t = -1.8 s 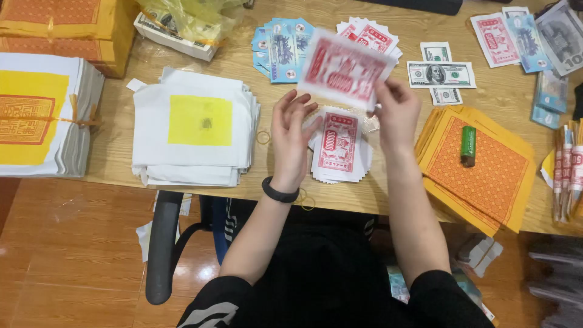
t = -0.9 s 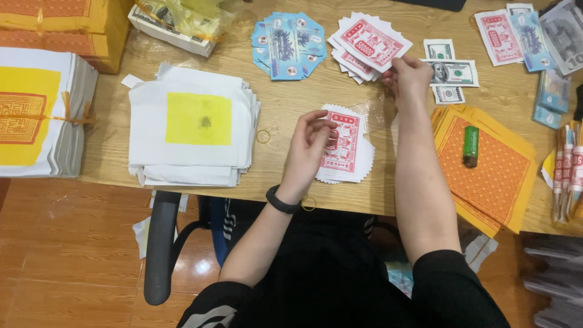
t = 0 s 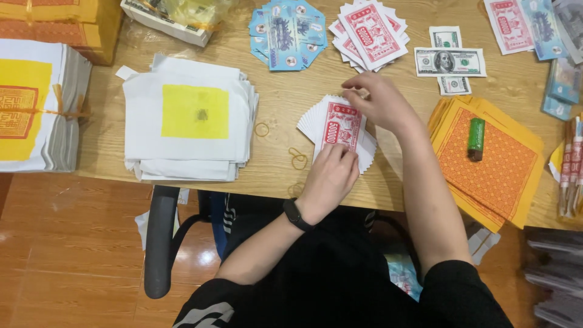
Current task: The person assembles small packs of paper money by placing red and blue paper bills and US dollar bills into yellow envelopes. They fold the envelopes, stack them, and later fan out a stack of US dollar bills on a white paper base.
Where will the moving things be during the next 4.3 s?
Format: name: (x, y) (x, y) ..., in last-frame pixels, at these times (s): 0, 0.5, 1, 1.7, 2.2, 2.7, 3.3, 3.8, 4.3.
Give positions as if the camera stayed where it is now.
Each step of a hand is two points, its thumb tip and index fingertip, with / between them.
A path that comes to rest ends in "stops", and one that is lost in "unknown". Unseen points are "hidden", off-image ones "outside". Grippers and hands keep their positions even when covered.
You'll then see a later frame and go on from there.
stack of red paper bills: (341, 135) (343, 136) (363, 144) (408, 132) (410, 138) (403, 141) (404, 139) (399, 143) (398, 144)
left hand: (354, 161)/(355, 157) (352, 167)/(352, 163) (351, 143)/(343, 139) (380, 122)/(376, 118) (375, 116)/(377, 115) (378, 116)/(373, 92) (385, 140)/(391, 111) (370, 123)/(369, 100) (365, 121)/(367, 116)
right hand: (346, 97)/(343, 89) (345, 128)/(346, 117) (372, 139)/(367, 113) (398, 132)/(400, 131) (400, 139)/(401, 126) (395, 142)/(395, 129) (389, 141)/(392, 126) (392, 144)/(393, 130) (391, 146)/(393, 128)

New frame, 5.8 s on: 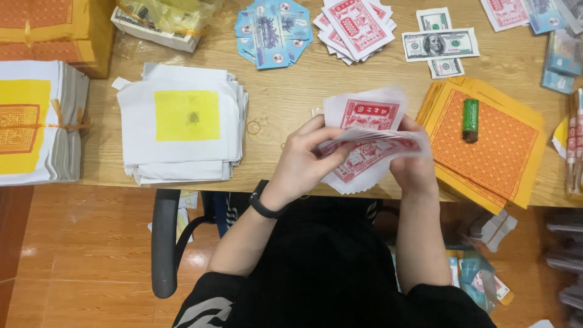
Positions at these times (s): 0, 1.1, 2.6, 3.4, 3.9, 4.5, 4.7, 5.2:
small bunch of red paper bills: (375, 149) (375, 111) (358, 25) stops
stack of red paper bills: (364, 123) (299, 141) (299, 141) (303, 138) (293, 136) (304, 124) (325, 121) (348, 134)
left hand: (351, 149)/(353, 136) (343, 115)/(352, 97) (298, 116)/(298, 103) (327, 160)/(305, 127) (333, 157)/(298, 122) (320, 151)/(307, 118) (321, 142)/(309, 109) (319, 113)/(322, 111)
right hand: (396, 125)/(382, 108) (387, 121)/(391, 106) (394, 11)/(398, 9) (321, 113)/(326, 103) (305, 101)/(315, 84) (305, 129)/(301, 122) (332, 113)/(330, 104) (353, 123)/(354, 104)

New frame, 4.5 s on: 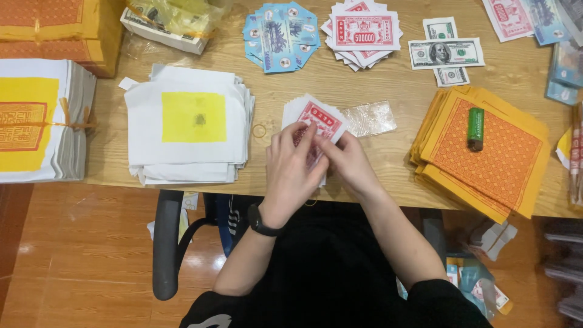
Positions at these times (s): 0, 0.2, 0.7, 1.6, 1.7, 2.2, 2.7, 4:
small bunch of red paper bills: hidden hidden hidden hidden hidden (354, 147) (382, 115) (361, 129)
stack of red paper bills: (314, 132) (336, 130) (359, 144) (358, 145) (359, 144) (349, 141) (324, 143) (297, 155)
left hand: (327, 158)/(315, 125) (329, 150)/(319, 117) (329, 122)/(332, 120) (328, 123)/(331, 109) (327, 127)/(337, 118) (342, 150)/(351, 141) (315, 135)/(308, 110) (347, 129)/(354, 119)
right hand: (312, 136)/(309, 129) (340, 121)/(338, 112) (361, 131)/(362, 113) (364, 134)/(364, 116) (365, 133)/(365, 116) (376, 136)/(366, 124) (407, 111)/(412, 101) (377, 130)/(381, 112)

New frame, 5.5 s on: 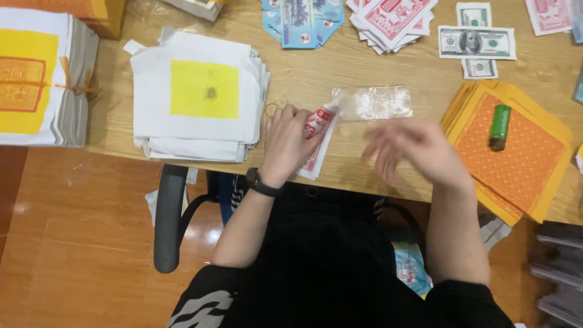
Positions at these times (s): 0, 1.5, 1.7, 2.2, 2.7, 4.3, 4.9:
stack of red paper bills: (315, 139) (332, 113) (368, 105) outside (552, 9) hidden hidden
stack of dollar bills in yellow plastic bag: (191, 5) (191, 5) (191, 5) (191, 5) (191, 5) outside outside
left hand: (322, 139)/(310, 118) (331, 96)/(318, 93) (359, 101)/(348, 87) (390, 145)/(394, 141) (391, 153)/(396, 151) outside (193, 22)/outside
right hand: (388, 132)/(367, 133) (360, 157)/(371, 117) (399, 131)/(397, 123) outside (535, 24)/(537, 38) (459, 54)/(457, 40) (533, 80)/(537, 73)

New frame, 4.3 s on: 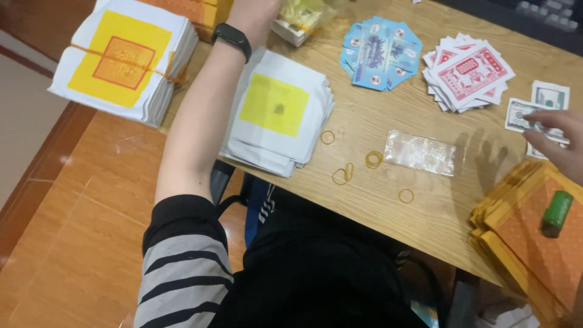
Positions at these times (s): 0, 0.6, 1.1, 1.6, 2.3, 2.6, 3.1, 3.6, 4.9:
green lighter: (556, 213) (556, 213) outside outside outside stops
yellow paper with orange pattern: (551, 241) (551, 241) (551, 241) (551, 241) (569, 240) (577, 211) (411, 191) (405, 180) (389, 181)
white paper with yellow square: (272, 107) (272, 107) (272, 107) (272, 107) (272, 107) (272, 107) (272, 107) (272, 110) (405, 186)
stack of dollar bills in yellow plastic bag: (287, 18) (276, 19) (280, 15) (274, 21) stops
left hand: (270, 20)/(275, 11) (277, 47)/(279, 23) (328, 79)/(330, 40) (463, 233)/(447, 221) (476, 255)/(468, 254) (481, 243)/(493, 234) (385, 178)/(385, 164) (381, 150)/(381, 144) (374, 156)/(382, 158)
right hand: (526, 131)/(526, 118) outside outside outside (540, 276)/(548, 244) outside (389, 194)/(387, 182) (277, 158)/(260, 126) (429, 193)/(434, 178)

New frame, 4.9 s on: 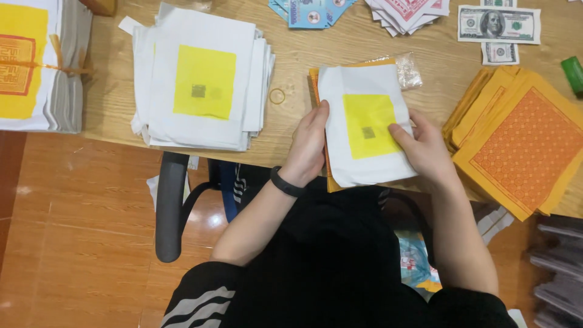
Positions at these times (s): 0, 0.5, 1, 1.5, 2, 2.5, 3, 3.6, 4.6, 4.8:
yellow paper with orange pattern: (351, 125) (417, 143) (439, 98) (421, 156) (440, 167) (383, 144) (370, 147) (355, 152) (341, 122) (351, 93)
white paper with yellow square: (366, 125) (405, 161) (427, 123) (413, 185) (447, 195) (412, 143) (404, 120) (380, 152) (365, 119) (375, 67)
US hundred-dollar bill: (498, 25) (498, 25) (498, 25) (498, 25) (498, 25) (498, 25) (498, 25) (498, 25) (530, 11) (419, 82)
left hand: (326, 101)/(336, 102) (377, 155)/(402, 134) (346, 130)/(346, 109) (355, 154)/(371, 145) (357, 184)/(389, 158) (381, 136)/(385, 120) (386, 158)/(374, 131) (360, 143)/(364, 139) (344, 106)/(348, 95) (352, 80)/(353, 74)
right hand: (391, 126)/(393, 109) (444, 159)/(439, 83) (480, 123)/(477, 103) (470, 132)/(455, 119) (510, 144)/(476, 133) (473, 87)/(436, 56) (370, 122)/(378, 102) (516, 17)/(507, 13) outside (428, 73)/(418, 75)

